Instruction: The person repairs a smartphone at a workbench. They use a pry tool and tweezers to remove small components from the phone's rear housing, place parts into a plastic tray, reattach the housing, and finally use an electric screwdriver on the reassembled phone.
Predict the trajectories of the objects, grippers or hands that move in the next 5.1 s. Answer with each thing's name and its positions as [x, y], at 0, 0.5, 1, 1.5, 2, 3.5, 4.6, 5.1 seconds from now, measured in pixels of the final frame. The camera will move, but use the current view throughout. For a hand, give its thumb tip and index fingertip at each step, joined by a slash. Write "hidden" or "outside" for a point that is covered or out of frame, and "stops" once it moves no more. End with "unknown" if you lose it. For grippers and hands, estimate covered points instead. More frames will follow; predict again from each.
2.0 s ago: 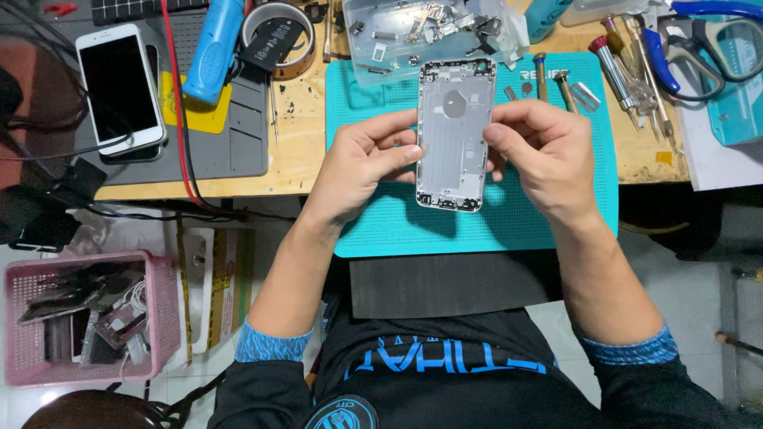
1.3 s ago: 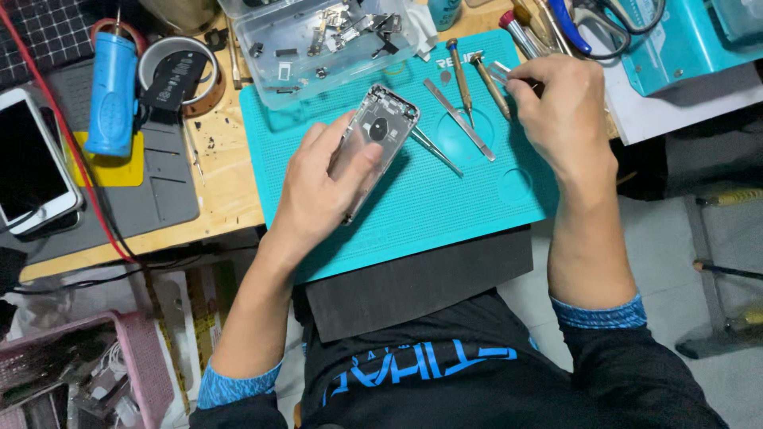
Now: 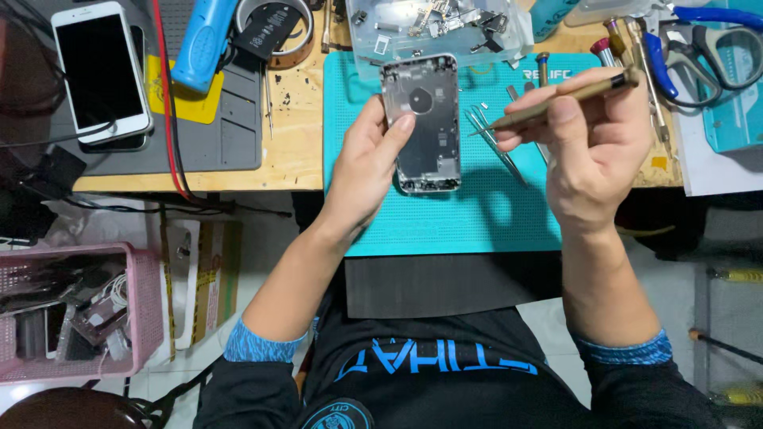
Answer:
silver phone rear housing: [424, 124] [414, 169] [407, 145] [405, 142] stops
bronze precision screwdriver with silver cap: [554, 105] [508, 125] [490, 131] [457, 147] [434, 137] stops
left hand: [412, 115]/[419, 97] [424, 139]/[419, 91] [413, 169]/[401, 86] [414, 165]/[383, 82] [413, 158]/[380, 74] [409, 164]/[390, 92] stops
right hand: [560, 102]/[564, 94] [505, 125]/[527, 117] [480, 135]/[503, 129] [453, 151]/[454, 130] [423, 139]/[429, 132] [410, 135]/[417, 128] [409, 134]/[416, 119] [412, 133]/[415, 118]

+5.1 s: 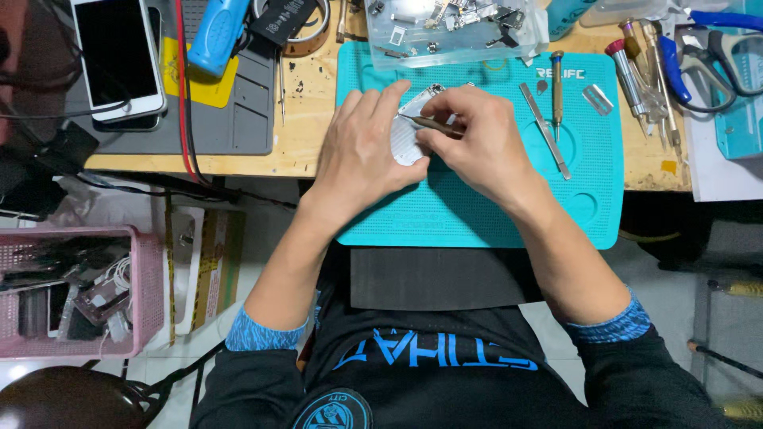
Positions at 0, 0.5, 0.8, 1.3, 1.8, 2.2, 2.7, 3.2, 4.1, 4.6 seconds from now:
silver phone rear housing: [411, 135] [411, 135] [411, 136] [416, 136] [392, 136] [384, 131] [385, 137] [378, 135] [409, 135] [410, 127]
bronze precision screwdriver with silver cap: [445, 127] [444, 127] [445, 126] [509, 123] [553, 88] [557, 35] [540, 40] [517, 38] [550, 34] [575, 66]
left hand: [419, 159]/[404, 81] [420, 160]/[404, 82] [421, 163]/[404, 85] [419, 160]/[401, 87] [395, 161]/[377, 84] [390, 163]/[373, 89] [384, 163]/[369, 87] [378, 166]/[358, 89] [412, 161]/[392, 85] [424, 151]/[393, 77]
right hand: [422, 127]/[426, 113] [423, 122]/[424, 114] [426, 126]/[425, 114] [486, 126]/[475, 112] [539, 93]/[524, 76] [548, 33]/[525, 36] [532, 37]/[514, 53] [506, 34]/[491, 47] [531, 28]/[526, 38] [565, 51]/[548, 73]

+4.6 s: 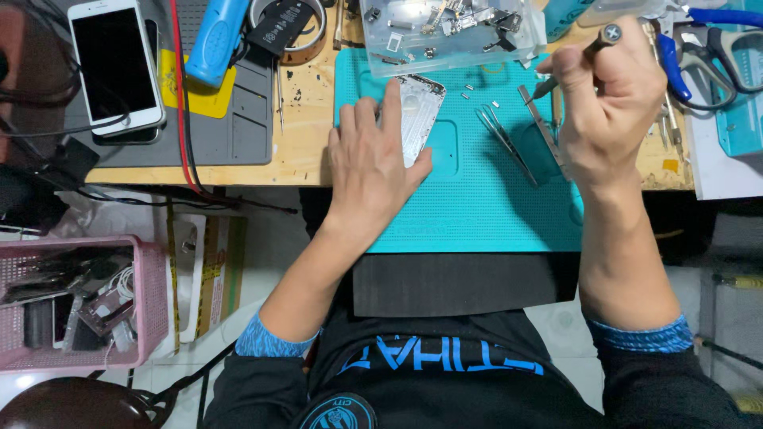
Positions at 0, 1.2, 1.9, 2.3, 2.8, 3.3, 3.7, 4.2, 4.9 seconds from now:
bronze precision screwdriver with silver cap: [572, 67] [535, 95] [460, 132] [440, 130] [433, 135] [428, 135] [432, 133] stops
left hand: [423, 155]/[390, 82] [396, 129]/[391, 126] [418, 165]/[379, 77] [418, 160]/[373, 78] [417, 158]/[375, 77] [412, 153]/[384, 79] [411, 151]/[389, 74] stops
right hand: [562, 52]/[545, 74] [537, 75]/[519, 99] [463, 137]/[454, 124] [429, 129]/[430, 120] [419, 132]/[422, 126] [407, 129]/[414, 127] stops

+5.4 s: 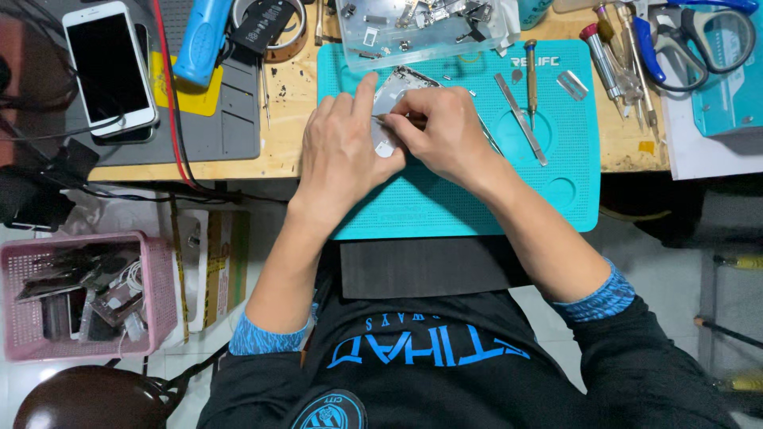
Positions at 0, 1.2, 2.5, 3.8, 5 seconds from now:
bronze precision screwdriver with silver cap: [420, 120] [409, 123] [443, 119] [450, 107] [411, 138]
left hand: [394, 141]/[372, 71] [392, 144]/[362, 75] [393, 121]/[389, 110] [358, 82]/[351, 54] [390, 159]/[358, 136]
right hand: [390, 119]/[397, 116] [390, 128]/[392, 114] [429, 123]/[434, 112] [441, 110]/[444, 97] [396, 134]/[400, 129]

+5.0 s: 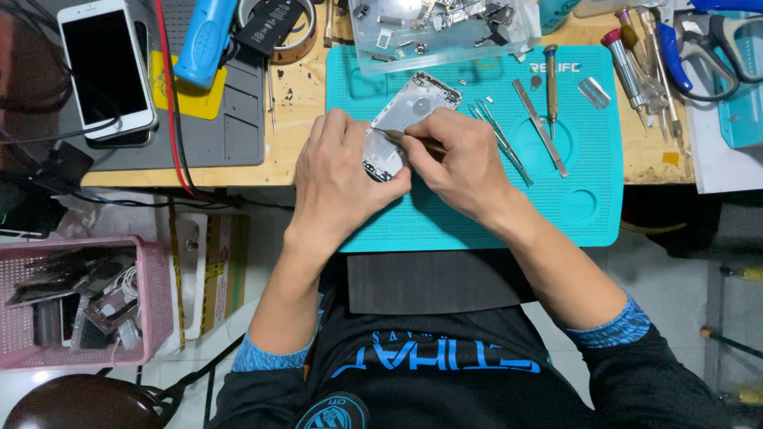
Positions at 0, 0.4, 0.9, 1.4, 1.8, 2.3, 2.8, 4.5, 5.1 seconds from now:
silver phone rear housing: [407, 126] [408, 125] [406, 124] [406, 124] [405, 124] [407, 124] [407, 125] [393, 90] [372, 126]
bronze precision screwdriver with silver cap: [423, 144] [421, 143] [419, 140] [420, 137] [422, 134] [422, 134] [423, 134] [511, 9] [485, 85]
left hand: [401, 166]/[368, 142] [398, 163]/[368, 142] [398, 161]/[367, 141] [399, 164]/[366, 138] [400, 162]/[365, 137] [399, 165]/[367, 138] [403, 166]/[366, 140] [414, 112]/outside [362, 134]/[355, 119]
right hand: [407, 140]/[412, 135] [398, 140]/[406, 137] [397, 138]/[401, 132] [397, 137]/[398, 120] [398, 133]/[399, 121] [398, 133]/[398, 120] [403, 133]/[407, 122] outside/[509, 0] [474, 88]/[478, 87]

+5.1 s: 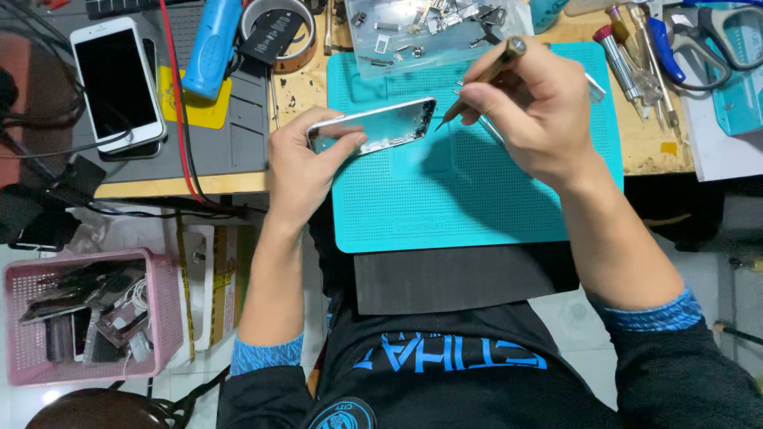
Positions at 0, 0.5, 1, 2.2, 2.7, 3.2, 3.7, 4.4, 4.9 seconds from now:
silver phone rear housing: [372, 129] [403, 116] [416, 109] [414, 108] [412, 106] stops
bronze precision screwdriver with silver cap: [480, 83] [478, 92] [491, 93] [474, 79] [470, 76] stops
left hand: [363, 138]/[355, 123] [389, 123]/[387, 112] [404, 115]/[398, 108] [402, 114]/[395, 103] stops
right hand: [469, 87]/[473, 86] [477, 102]/[500, 48] [490, 98]/[508, 52] [453, 89]/[467, 46] [451, 86]/[459, 42] [455, 86]/[458, 40] [459, 81]/[455, 34] [453, 87]/[460, 30] [453, 90]/[460, 29]

